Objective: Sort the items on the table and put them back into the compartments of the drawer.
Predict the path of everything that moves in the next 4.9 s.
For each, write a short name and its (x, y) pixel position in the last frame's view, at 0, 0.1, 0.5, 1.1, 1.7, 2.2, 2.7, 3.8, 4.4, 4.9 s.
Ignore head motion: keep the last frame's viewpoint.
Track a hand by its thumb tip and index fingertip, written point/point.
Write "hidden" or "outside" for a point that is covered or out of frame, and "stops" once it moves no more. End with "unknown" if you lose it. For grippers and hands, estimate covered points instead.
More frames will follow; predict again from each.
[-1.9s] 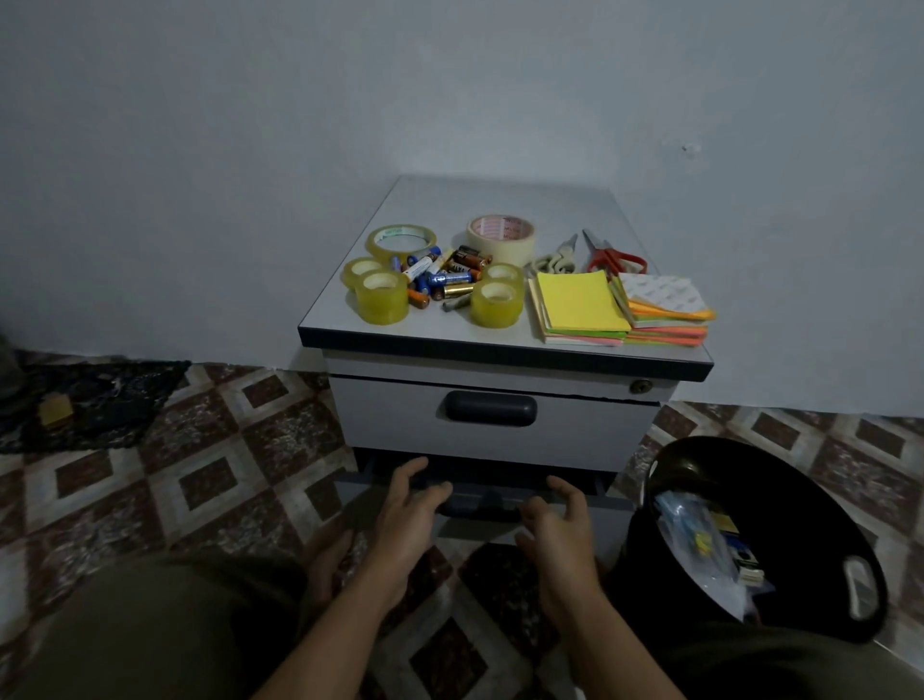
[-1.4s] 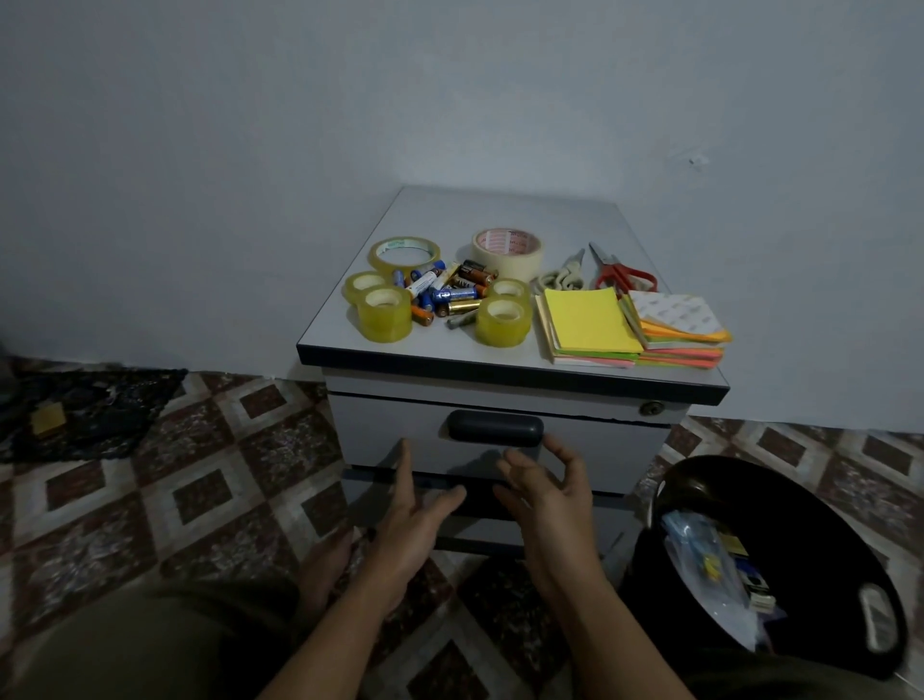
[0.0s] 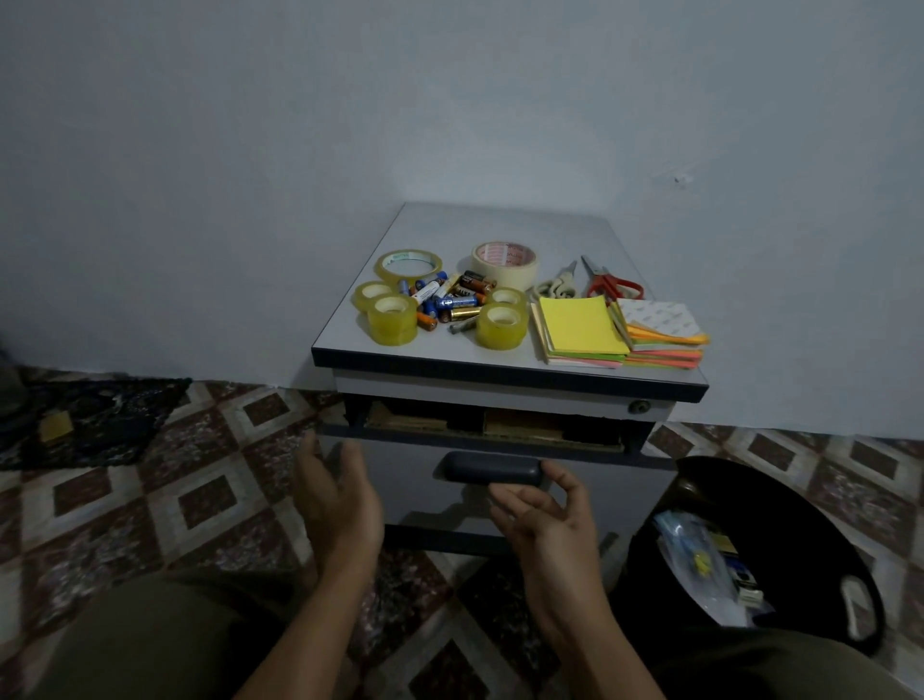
grey drawer with cardboard compartments: (494, 473) (495, 482) (491, 494) (488, 514) (475, 552) (473, 547) (470, 562) (473, 552) stops
left hand: (344, 439)/(308, 426) (330, 430)/(303, 414) (324, 415)/(322, 393) (390, 447)/(365, 412) (390, 443)/(368, 408) (378, 453)/(383, 413) (354, 486)/(370, 444) (359, 486)/(372, 452) (355, 435)/(346, 405) (414, 319)/(377, 273)
right hand: (508, 503)/(537, 461) (511, 522)/(538, 477) (567, 525)/(575, 496) (641, 507)/(641, 470) (629, 504)/(638, 453) (607, 487)/(612, 440) (617, 530)/(617, 472) (635, 547)/(623, 486) (622, 480)/(617, 452) (496, 316)/(519, 269)

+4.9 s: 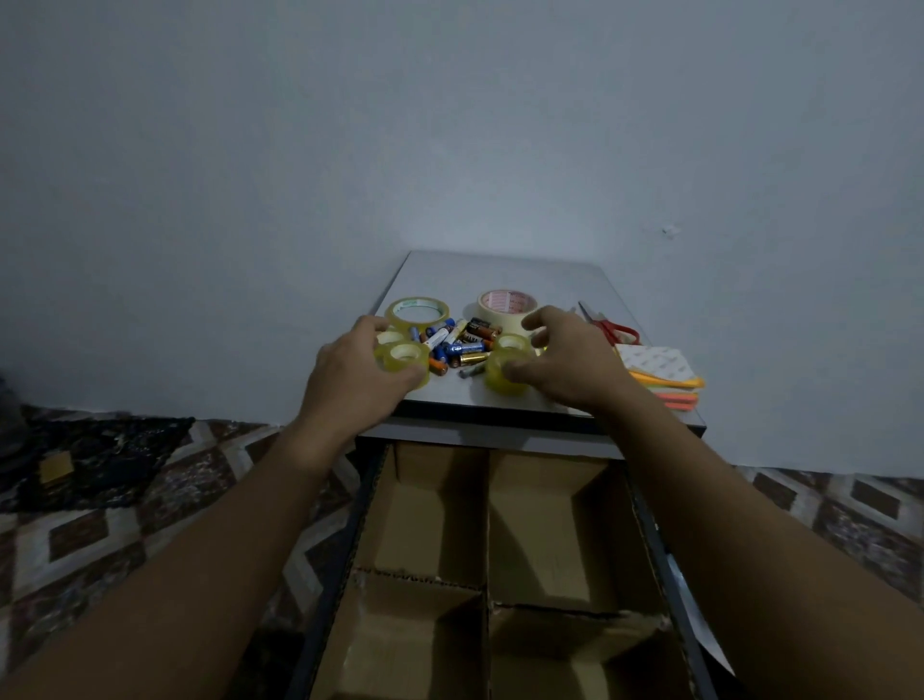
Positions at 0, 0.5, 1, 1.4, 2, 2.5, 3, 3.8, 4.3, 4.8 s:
small yellow tape roll: (406, 357) (404, 353) (409, 355) (458, 437) (565, 500) (573, 516) (516, 509) stops
small yellow tape roll: (510, 364) (514, 358) (541, 354) (581, 416) (637, 470) (643, 479) (635, 483) (519, 506) (515, 508) (542, 512)
left hand: (426, 365)/(391, 321) (425, 358)/(398, 316) (426, 368)/(405, 317) (475, 454)/(454, 400) (574, 519)/(568, 482) (562, 530)/(565, 489) (571, 492)/(568, 467) (423, 499)/(426, 462) (429, 502)/(433, 474) (420, 474)/(422, 457)
right hand: (503, 362)/(523, 318) (504, 365)/(521, 325) (529, 369)/(545, 324) (569, 425)/(588, 381) (630, 480)/(644, 438) (639, 489)/(652, 447) (631, 492)/(645, 449) (514, 513)/(517, 483) (511, 520)/(512, 492) (534, 506)/(528, 488)

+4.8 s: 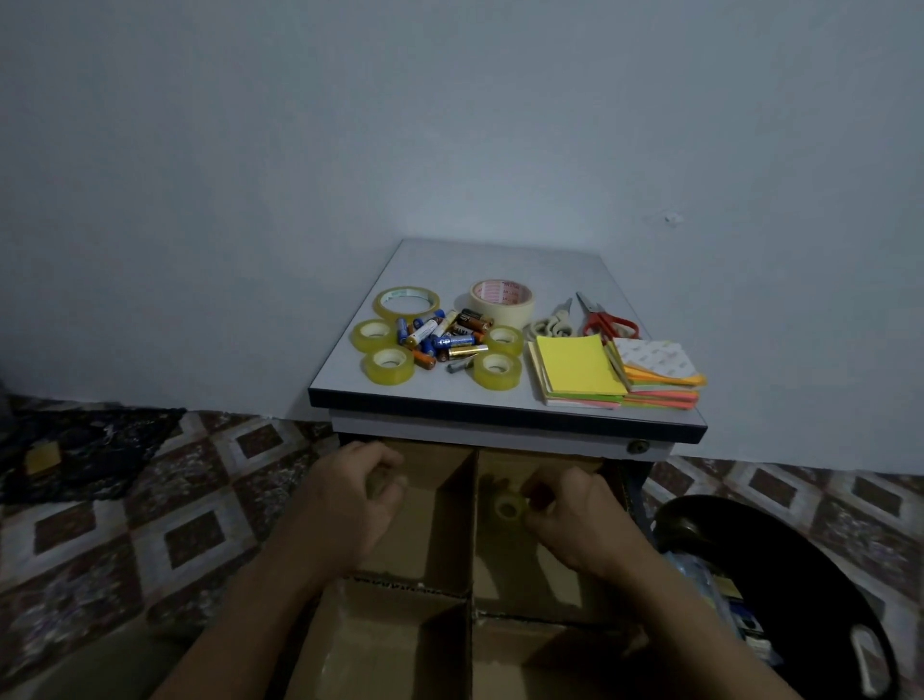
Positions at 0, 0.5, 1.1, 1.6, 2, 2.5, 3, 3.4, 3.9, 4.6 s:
small yellow tape roll: (534, 512) (564, 516) stops
white battery: (423, 331) (423, 331) (427, 326) (424, 323) (423, 325) (422, 323) (404, 315) (384, 460) (425, 663) (455, 670)
blue and gold battery pair: (455, 341) (455, 341) (444, 344) (445, 335) (449, 327) (451, 324) (470, 321) (504, 394) (507, 497) (489, 535)
left hand: (403, 474)/(406, 456) (401, 320)/(404, 311) (422, 338)/(422, 322) (409, 324)/(419, 315) (408, 328)/(416, 319) (412, 326)/(416, 315) (390, 322)/(395, 309) (372, 476)/(374, 471) (435, 680)/(410, 668) (439, 632)/(440, 631)
right hand: (524, 508)/(518, 488) (503, 324)/(500, 317) (452, 342)/(455, 338) (449, 332)/(458, 325) (456, 331)/(454, 317) (460, 330)/(458, 317) (481, 333)/(488, 318) (515, 409)/(526, 398) (516, 511)/(527, 498) (502, 547)/(514, 530)

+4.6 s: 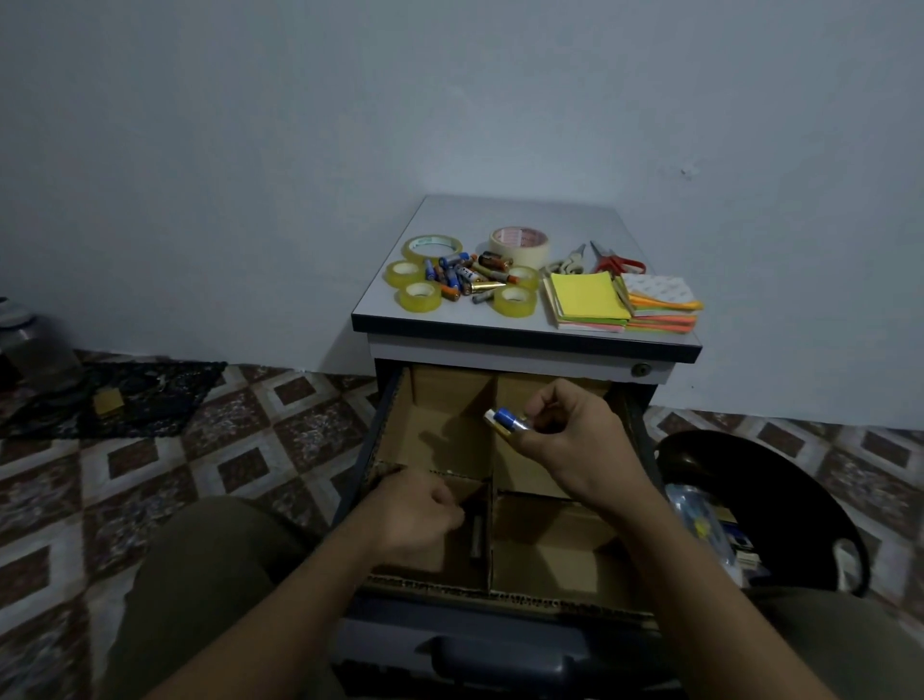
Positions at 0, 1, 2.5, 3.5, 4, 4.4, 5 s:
blue and gold battery pair: (505, 423) hidden (379, 532) hidden hidden hidden hidden
blue and dark battery pair: (455, 260) (455, 260) (455, 260) (462, 255) (466, 253) (468, 253) (464, 224)
black and copper battery pair: (494, 261) (494, 261) (494, 261) (490, 255) (489, 253) (490, 247) (504, 226)
left hand: (463, 508)/(464, 509) (377, 423)/(390, 420) (380, 425)/(388, 419) (476, 257)/(461, 240) (467, 256)/(465, 247) (461, 257)/(463, 248) (458, 226)/(456, 220)
right hand: (516, 433)/(527, 419) (396, 518)/(395, 511) (376, 547)/(384, 516) (484, 251)/(508, 250) (491, 254)/(497, 246) (501, 252)/(500, 241) (513, 235)/(514, 224)

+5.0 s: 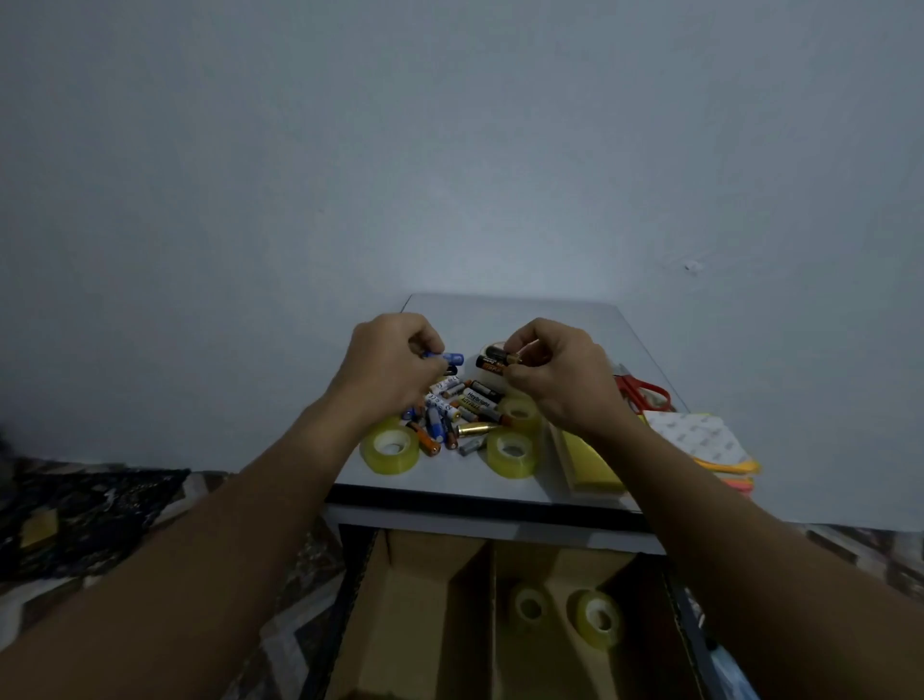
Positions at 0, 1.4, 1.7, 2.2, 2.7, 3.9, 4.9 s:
blue and dark battery pair: (448, 361) hidden hidden outside outside stops
black and copper battery pair: (497, 361) (494, 587) (489, 605) (501, 622) outside outside outside
left hand: (441, 358)/(438, 352) outside outside outside (342, 658)/(363, 623) (345, 668)/(356, 661) (365, 472)/(370, 467)
right hand: (508, 370)/(509, 357) (519, 611)/(518, 581) (512, 628)/(513, 593) (529, 642)/(529, 611) outside outside (500, 492)/(503, 492)

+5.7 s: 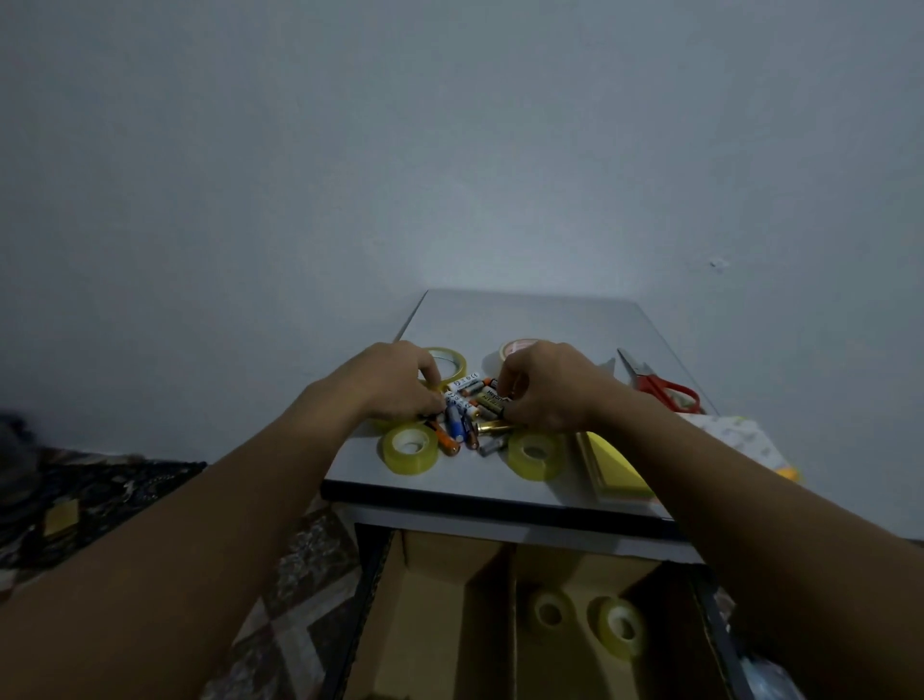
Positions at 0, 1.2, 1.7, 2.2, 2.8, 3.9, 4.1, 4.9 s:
blue and orange battery pair: (435, 408) (448, 399) (449, 398) (451, 385) (437, 343) hidden hidden outside
gold and silver battery pair: (492, 426) (487, 423) (487, 416) (497, 394) (513, 366) (503, 622) (487, 635) outside
left hand: (448, 402)/(441, 384) (450, 409)/(436, 402) (443, 405)/(443, 397) (446, 396)/(445, 388) (437, 359)/(428, 347) outside outside (332, 658)/(333, 689)
right hand: (502, 404)/(495, 392) (492, 419)/(489, 403) (493, 413)/(492, 403) (501, 398)/(505, 390) (511, 374)/(522, 366) (515, 640)/(516, 627) (501, 656)/(503, 640) outside

